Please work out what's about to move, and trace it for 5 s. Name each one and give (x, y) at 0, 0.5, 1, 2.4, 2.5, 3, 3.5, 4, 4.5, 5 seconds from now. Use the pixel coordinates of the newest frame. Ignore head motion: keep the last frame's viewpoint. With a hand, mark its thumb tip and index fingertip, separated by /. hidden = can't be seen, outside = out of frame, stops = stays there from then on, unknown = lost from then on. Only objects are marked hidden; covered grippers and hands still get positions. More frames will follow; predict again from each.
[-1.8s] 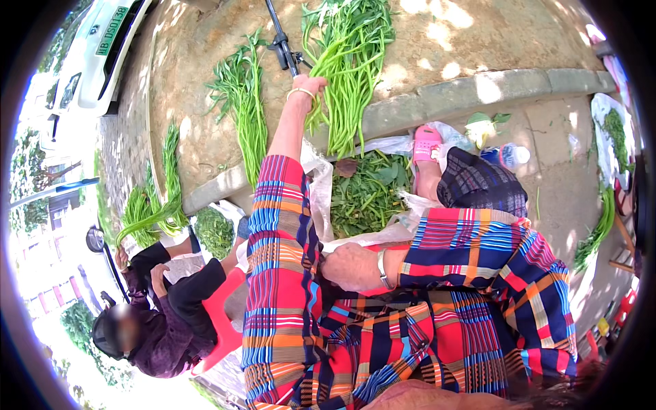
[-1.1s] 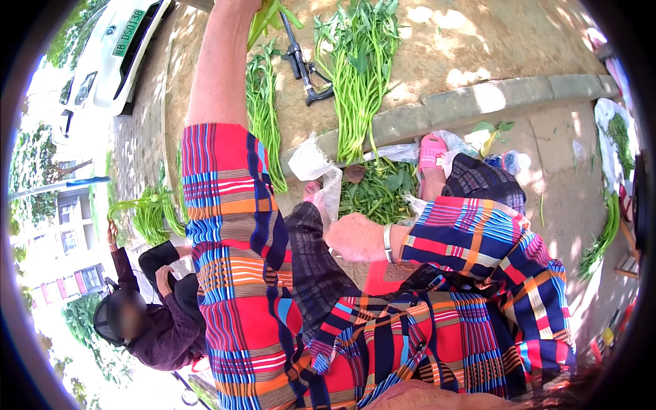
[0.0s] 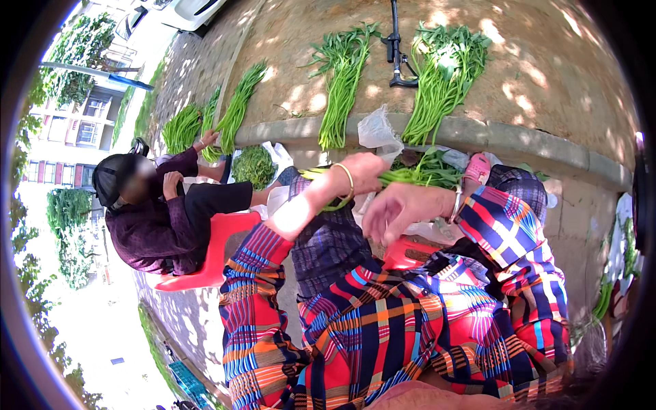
bunch of water spinach: (415, 176) (417, 176) (426, 157) (413, 148) (414, 146) (417, 148) (418, 148) (425, 145) (436, 145) (435, 141)
left hand: (376, 187)/(380, 174) (402, 176)/(405, 159) (407, 128)/(404, 88) (364, 101)/(370, 93) (364, 101)/(370, 92) (380, 98)/(387, 92) (394, 95)/(396, 93) (392, 87)/(398, 90) (367, 81)/(380, 89) (409, 100)/(420, 105)
right hand: (386, 243)/(372, 237) (399, 191)/(381, 122) (412, 147)/(405, 132) (399, 141)/(393, 139) (399, 140)/(394, 136) (404, 127)/(400, 130) (407, 126)/(401, 131) (418, 121)/(410, 129) (438, 115)/(434, 123) (434, 117)/(427, 126)

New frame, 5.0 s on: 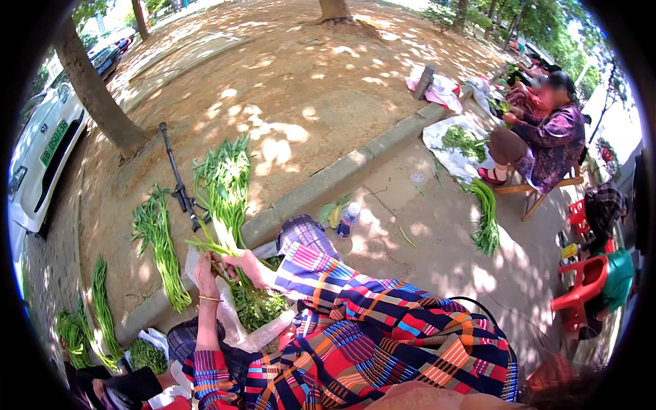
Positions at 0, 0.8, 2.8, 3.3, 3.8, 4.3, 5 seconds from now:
bunch of water spinach: (238, 269) (237, 272) (235, 280) (244, 277) (243, 278) (243, 284) (240, 277)
left hand: (203, 255)/(213, 250) (206, 251)/(210, 248) (207, 247)/(211, 247) (209, 253)/(214, 250) (209, 257)/(214, 256) (199, 262)/(206, 263) (146, 281)/(152, 277)
right hand: (224, 255)/(224, 264) (226, 259)/(227, 267) (230, 265)/(229, 269) (233, 266)/(231, 269) (232, 269)/(230, 272) (233, 261)/(232, 264) (225, 266)/(224, 264)

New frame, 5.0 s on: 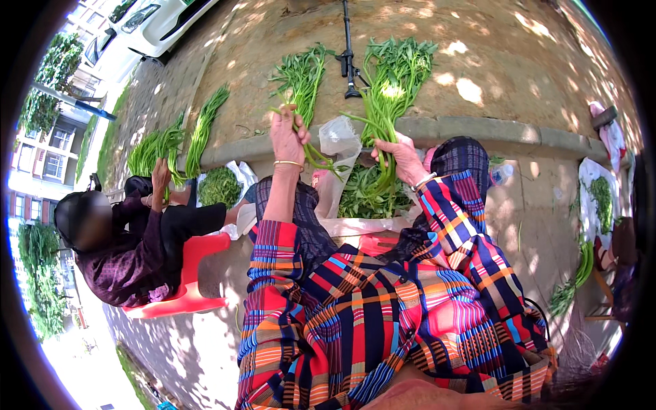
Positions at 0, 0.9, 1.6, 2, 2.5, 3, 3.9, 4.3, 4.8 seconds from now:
bunch of water spinach: (385, 159) (372, 161) (372, 163) (371, 166) (361, 165) (362, 166) (360, 167) (354, 163) (349, 167)
left hand: (283, 111)/(291, 110) (348, 126)/(351, 127) (354, 130)/(356, 139) (333, 121)/(339, 131) (343, 123)/(352, 132) (327, 118)/(337, 127) (344, 126)/(352, 126) (323, 120)/(331, 123) (318, 119)/(327, 120)
right hand: (376, 140)/(375, 138) (365, 153)/(359, 147) (363, 155)/(360, 145) (369, 143)/(367, 144) (362, 151)/(359, 156) (366, 141)/(362, 150) (362, 145)/(364, 153) (366, 140)/(363, 150) (361, 148)/(360, 156)

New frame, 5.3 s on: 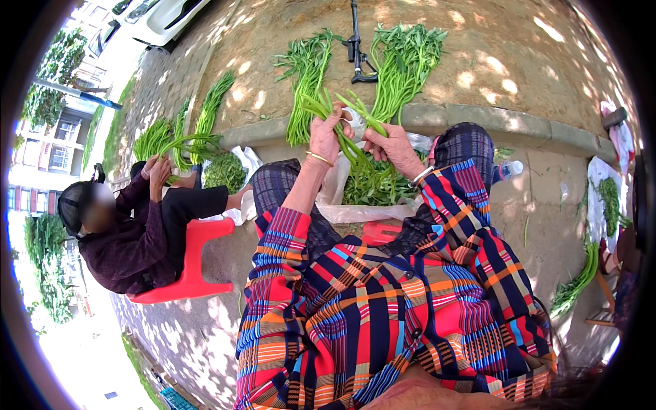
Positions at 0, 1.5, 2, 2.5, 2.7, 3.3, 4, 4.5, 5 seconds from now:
bunch of water spinach: (355, 154) (360, 146) (358, 149) (355, 152) (355, 154) (356, 158) (380, 154) (387, 160) (386, 157)
left hand: (336, 106)/(343, 106) (365, 112)/(370, 111) (365, 117)/(372, 112) (364, 121)/(367, 118) (366, 124)/(370, 121) (366, 120)/(374, 115) (390, 133)/(386, 112) (394, 139)/(370, 105) (387, 127)/(381, 103)
right hand: (366, 132)/(367, 142) (381, 120)/(372, 135) (379, 124)/(370, 141) (369, 134)/(366, 140) (372, 129)/(367, 141) (379, 117)/(372, 122) (388, 113)/(380, 116) (391, 118)/(383, 115) (394, 112)/(388, 112)

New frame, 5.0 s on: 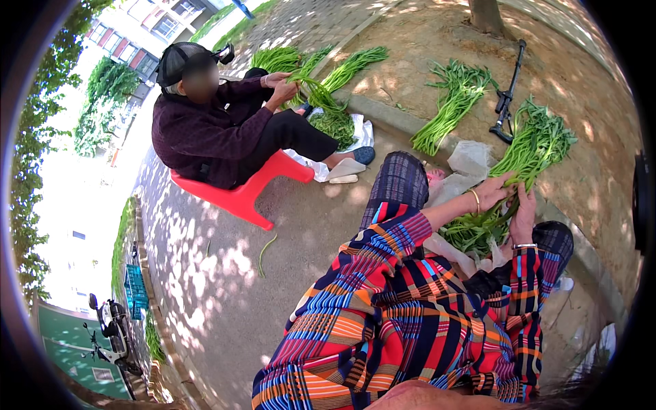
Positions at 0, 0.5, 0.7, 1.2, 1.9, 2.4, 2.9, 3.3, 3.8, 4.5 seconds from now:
bunch of water spinach: (494, 213) (494, 207) (495, 209) (496, 212) (498, 215) (498, 211) (500, 212) (504, 211) (506, 212) (509, 220)
left hand: (510, 192)/(516, 170) (502, 176)/(503, 169) (510, 178)/(509, 171) (514, 179)/(515, 173) (508, 178)/(516, 180) (507, 184)/(504, 179) (509, 192)/(505, 178) (512, 220)/(513, 175) (514, 222)/(512, 213) (512, 239)/(510, 236)
right hand: (521, 184)/(517, 180) (519, 182)/(513, 181) (515, 183)/(511, 181) (507, 187)/(511, 180) (516, 184)/(515, 184) (517, 185)/(517, 181) (521, 186)/(517, 183) (516, 189)/(514, 185) (515, 192)/(527, 175) (520, 186)/(526, 177)

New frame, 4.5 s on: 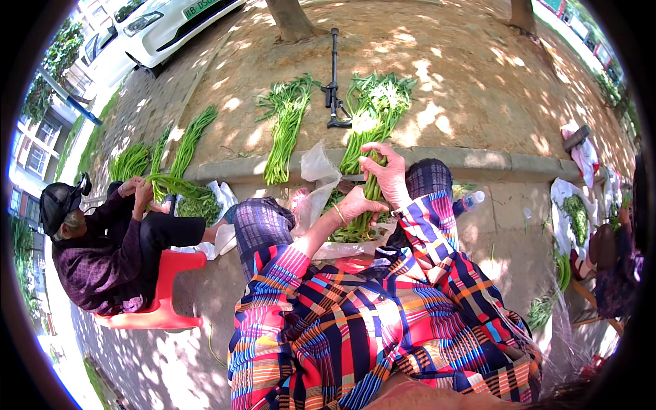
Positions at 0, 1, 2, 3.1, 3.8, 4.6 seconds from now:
bunch of water spinach: (371, 195) (369, 193) (360, 217) (323, 224) (270, 204) (232, 144)
left hand: (387, 207)/(383, 206) (383, 196)/(379, 201) (381, 228)/(387, 218) (333, 176)/(347, 183) (206, 160)/(209, 160) (202, 99)/(204, 100)
right hand: (362, 161)/(363, 149) (393, 141)/(372, 150) (378, 224)/(379, 235) (345, 292)/(350, 294) (348, 250)/(351, 247) (285, 187)/(285, 187)

